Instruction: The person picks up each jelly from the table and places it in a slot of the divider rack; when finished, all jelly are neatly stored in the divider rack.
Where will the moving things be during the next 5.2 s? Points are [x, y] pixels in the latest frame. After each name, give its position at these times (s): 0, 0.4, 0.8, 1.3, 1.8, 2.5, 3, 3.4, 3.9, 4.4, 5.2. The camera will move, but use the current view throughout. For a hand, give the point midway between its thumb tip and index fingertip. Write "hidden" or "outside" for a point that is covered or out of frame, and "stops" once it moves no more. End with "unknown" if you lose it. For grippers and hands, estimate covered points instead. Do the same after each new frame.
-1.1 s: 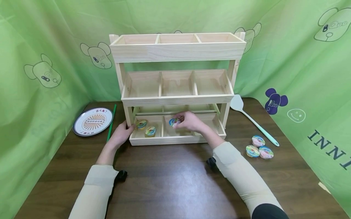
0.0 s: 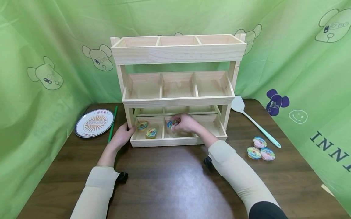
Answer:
right hand: [173, 127] [172, 127] [171, 128] [171, 127] [181, 120] [197, 121] [213, 126] [230, 132] [245, 140] [254, 148] [250, 152]

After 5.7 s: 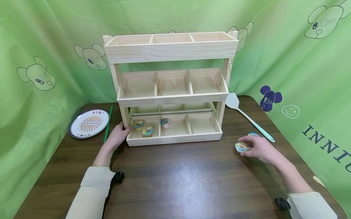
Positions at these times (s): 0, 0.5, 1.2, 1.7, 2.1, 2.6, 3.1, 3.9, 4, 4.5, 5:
yellow jelly cup: [241, 147] [237, 144] [228, 136] [217, 132] [209, 131] [200, 129] [193, 126] [183, 125] [182, 125] [178, 127] [175, 129]
right hand: [243, 149] [239, 145] [230, 137] [219, 134] [211, 131] [202, 129] [194, 128] [184, 126] [183, 126] [179, 128] [176, 131]

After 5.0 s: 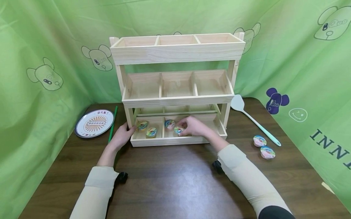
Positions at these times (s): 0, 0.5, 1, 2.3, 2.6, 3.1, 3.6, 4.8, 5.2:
pink jelly cup: [259, 141] [259, 141] [259, 141] [259, 141] [259, 141] [259, 141] [259, 141] [258, 141] [253, 138]
right hand: [180, 132] [180, 133] [180, 132] [206, 128] [216, 129] [233, 130] [247, 131] [258, 140] [254, 138]

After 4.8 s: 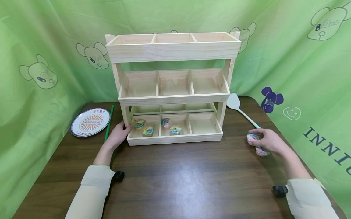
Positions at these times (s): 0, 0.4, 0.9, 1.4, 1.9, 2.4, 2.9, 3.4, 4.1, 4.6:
pink jelly cup: [253, 139] [248, 136] [243, 133] [235, 130] [227, 128] [217, 126] [208, 124] [201, 123] [197, 121] [195, 121]
right hand: [253, 138] [250, 136] [243, 133] [236, 129] [228, 127] [218, 126] [209, 124] [202, 123] [197, 122] [196, 121]

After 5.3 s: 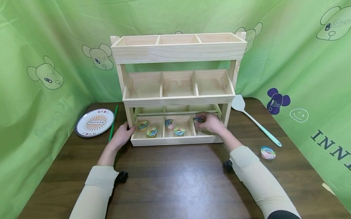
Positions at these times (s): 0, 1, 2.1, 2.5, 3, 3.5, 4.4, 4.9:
pink jelly cup: [268, 153] [268, 153] [268, 153] [268, 153] [268, 153] [269, 154] [255, 145] [245, 138]
right hand: [198, 122] [210, 122] [244, 134] [258, 140] [268, 148] [268, 154] [255, 144] [244, 138]

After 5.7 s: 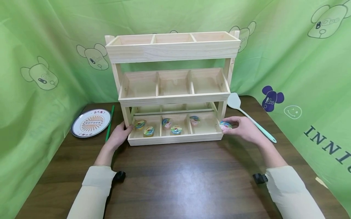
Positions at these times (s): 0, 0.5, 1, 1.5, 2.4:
pink jelly cup: [225, 127] [217, 125] [211, 125] [207, 125] [204, 125]
right hand: [226, 126] [218, 125] [212, 125] [208, 125] [205, 126]

